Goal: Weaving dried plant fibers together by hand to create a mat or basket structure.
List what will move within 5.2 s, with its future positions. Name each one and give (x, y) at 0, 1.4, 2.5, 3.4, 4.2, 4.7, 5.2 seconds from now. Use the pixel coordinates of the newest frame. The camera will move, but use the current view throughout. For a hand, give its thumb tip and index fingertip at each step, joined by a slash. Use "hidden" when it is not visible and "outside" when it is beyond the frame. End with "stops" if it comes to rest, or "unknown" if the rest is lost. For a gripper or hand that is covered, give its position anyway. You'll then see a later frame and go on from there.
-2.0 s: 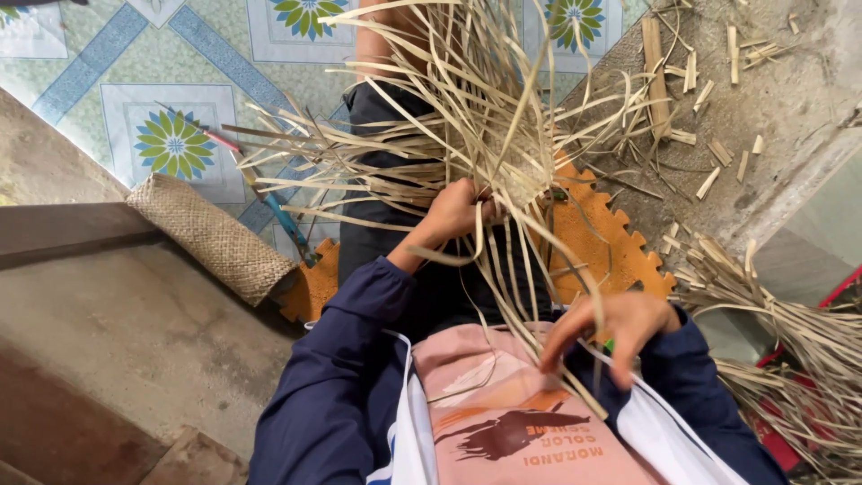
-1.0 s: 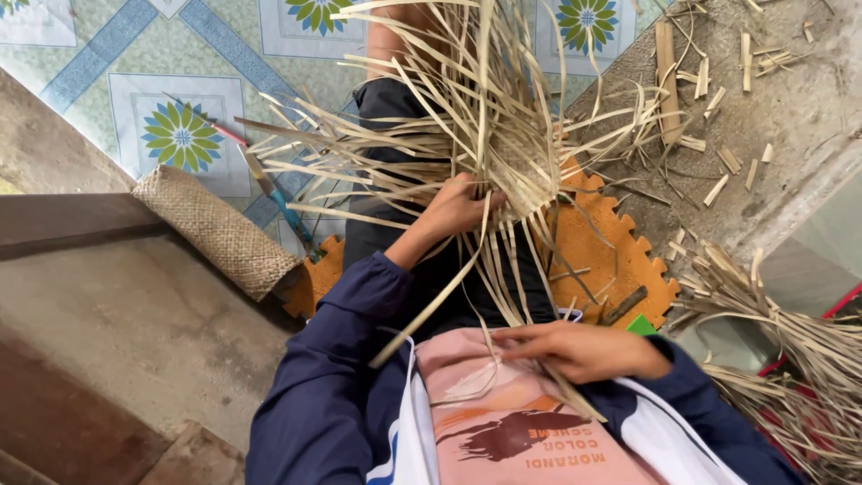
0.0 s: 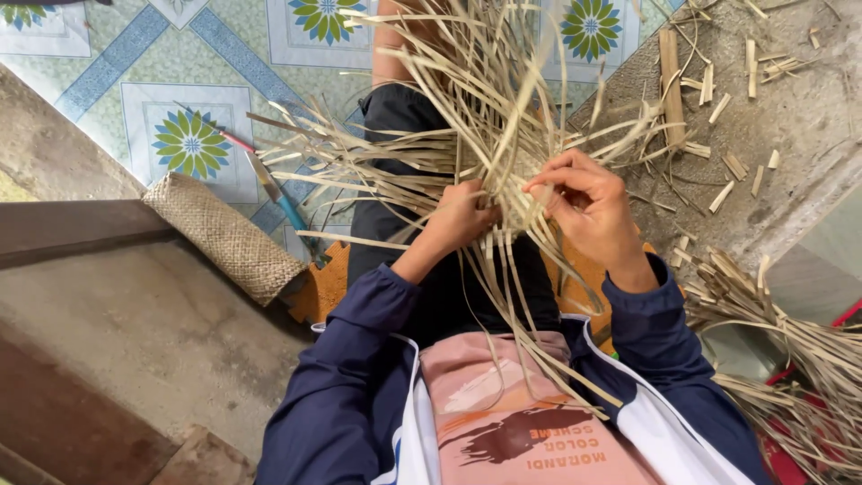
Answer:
left hand: (510, 212)/(482, 211) (465, 235)/(459, 234) (465, 236)/(464, 245) (469, 238)/(467, 227) (477, 237)/(471, 224) (475, 233)/(477, 228) (479, 234)/(476, 230)
right hand: (531, 188)/(529, 185) (506, 188)/(506, 175) (465, 231)/(474, 231) (480, 239)/(479, 240) (489, 233)/(481, 235) (491, 218)/(480, 219) (485, 215)/(486, 204)

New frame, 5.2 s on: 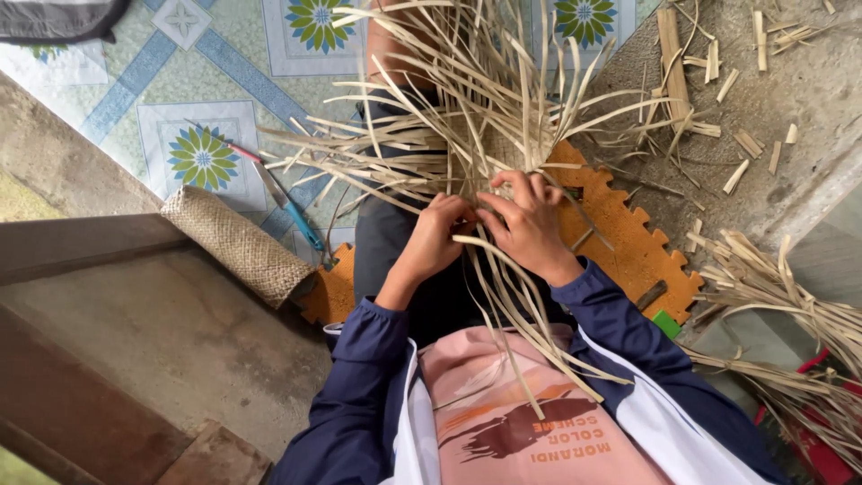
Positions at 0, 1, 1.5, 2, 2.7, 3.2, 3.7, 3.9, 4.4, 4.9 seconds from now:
left hand: (476, 227)/(473, 223) (471, 219)/(480, 215) (480, 229)/(479, 224) (473, 226)/(478, 218) (484, 227)/(493, 222) (487, 224)/(494, 220) (488, 229)/(490, 217) (496, 232)/(499, 212) (499, 225)/(503, 220) (484, 234)/(505, 220)
right hand: (481, 208)/(483, 197) (488, 231)/(487, 230) (490, 214)/(488, 211) (494, 233)/(497, 226) (502, 222)/(499, 225) (502, 219)/(518, 191) (510, 238)/(499, 233) (513, 231)/(507, 231) (517, 219)/(528, 187) (522, 239)/(514, 237)

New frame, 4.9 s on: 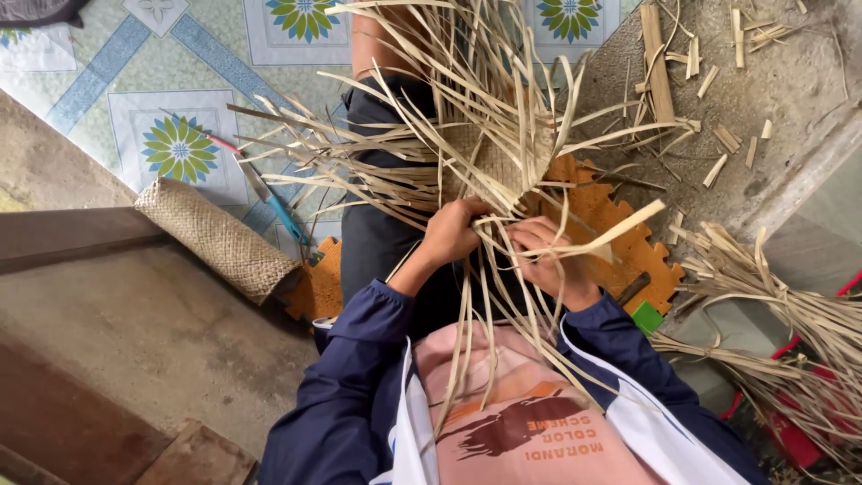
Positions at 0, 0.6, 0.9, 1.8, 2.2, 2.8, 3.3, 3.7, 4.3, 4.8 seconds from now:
left hand: (475, 234)/(496, 220) (480, 234)/(490, 224) (499, 220)/(489, 224) (502, 204)/(485, 215) (422, 117)/(391, 122) (444, 212)/(447, 215) (511, 236)/(494, 238) (484, 234)/(478, 237) (448, 218)/(450, 219) (450, 224)/(454, 228)
right hand: (513, 239)/(506, 237) (474, 222)/(485, 211) (454, 154)/(440, 136) (466, 329)/(446, 306) (476, 318)/(446, 303) (526, 219)/(524, 207) (514, 219)/(510, 212) (504, 219)/(502, 213) (493, 194)/(499, 185) (460, 210)/(472, 209)

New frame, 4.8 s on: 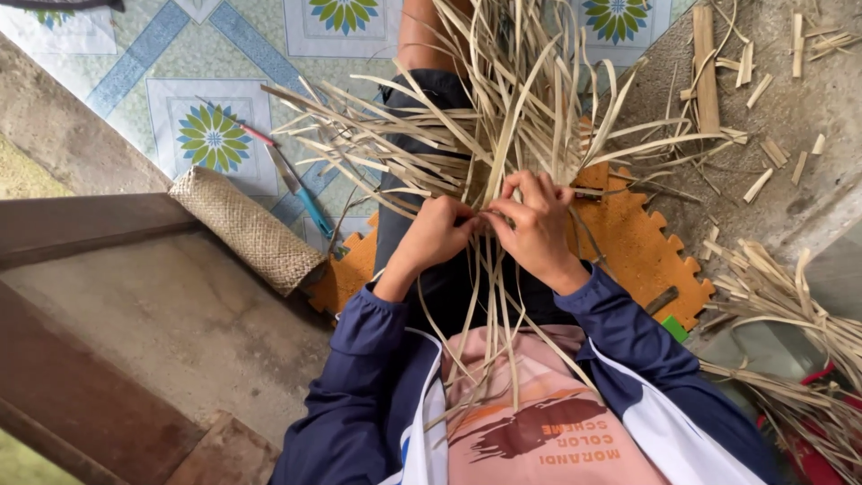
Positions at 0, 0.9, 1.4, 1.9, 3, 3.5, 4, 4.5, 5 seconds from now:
left hand: (473, 225)/(476, 229) (482, 226)/(475, 232) (496, 227)/(494, 226) (490, 224)/(485, 233) (501, 240)/(501, 236) (505, 224)/(500, 234) (511, 221)/(491, 232) (519, 232)/(515, 226) (515, 224)/(516, 222)
right hand: (484, 211)/(496, 211) (493, 230)/(489, 231) (497, 211)/(508, 211) (499, 238)/(501, 224) (514, 218)/(512, 201) (523, 210)/(544, 170) (513, 237)/(508, 225) (521, 213)/(521, 218) (523, 217)/(532, 217)

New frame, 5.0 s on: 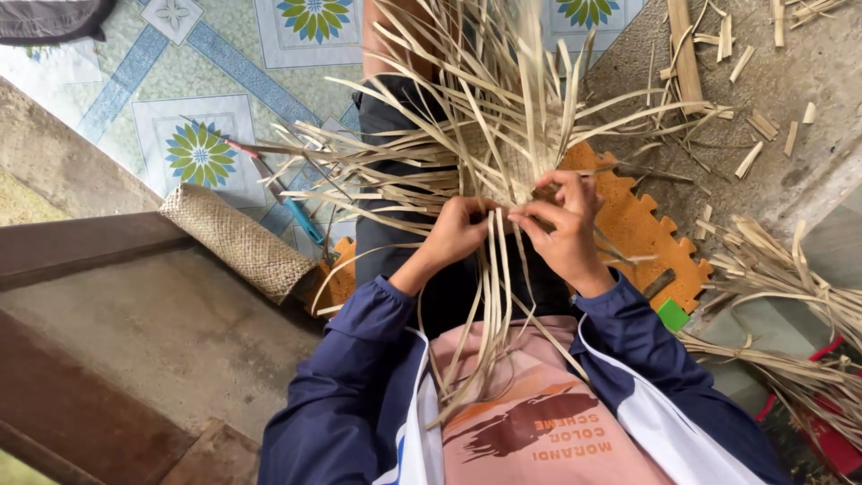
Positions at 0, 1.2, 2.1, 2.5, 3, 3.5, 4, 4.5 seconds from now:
partly woven straw basket with loose strips: (510, 158) (504, 155) (504, 159) (503, 159) (497, 170) (499, 165) (499, 169) (498, 178)
left hand: (502, 220)/(504, 218) (503, 220)/(507, 212) (516, 221)/(510, 217) (518, 217)/(505, 217) (462, 151)/(444, 173) (504, 209)/(500, 208) (510, 218)/(503, 218) (511, 237)/(509, 239)
right hand: (508, 212)/(517, 211) (512, 206)/(520, 202) (516, 231)/(516, 239) (490, 253)/(491, 250) (482, 294)/(461, 291) (532, 329)/(471, 308) (498, 197)/(504, 189) (485, 195)/(497, 186)

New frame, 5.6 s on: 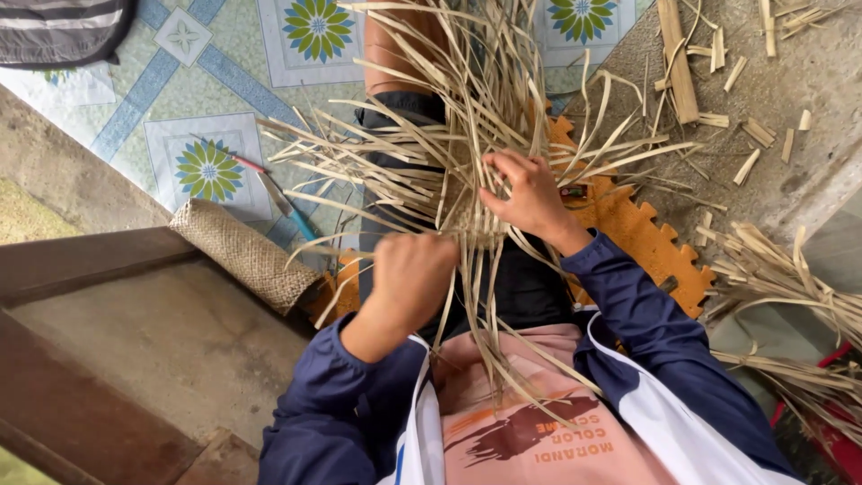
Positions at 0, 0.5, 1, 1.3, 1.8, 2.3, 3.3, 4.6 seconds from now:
partly woven straw basket with loose strips: (490, 183) (494, 180) (490, 173) (491, 173) (491, 171) (488, 172) (491, 166) (500, 176)
left hand: (446, 255)/(445, 264) (448, 254)/(434, 222) (466, 223)/(457, 223) (459, 221)/(458, 223) (459, 221)/(455, 222) (458, 224)/(455, 230) (477, 222)/(478, 225) (491, 231)/(484, 239)
right hand: (482, 191)/(485, 163) (603, 407)/(606, 381) unknown

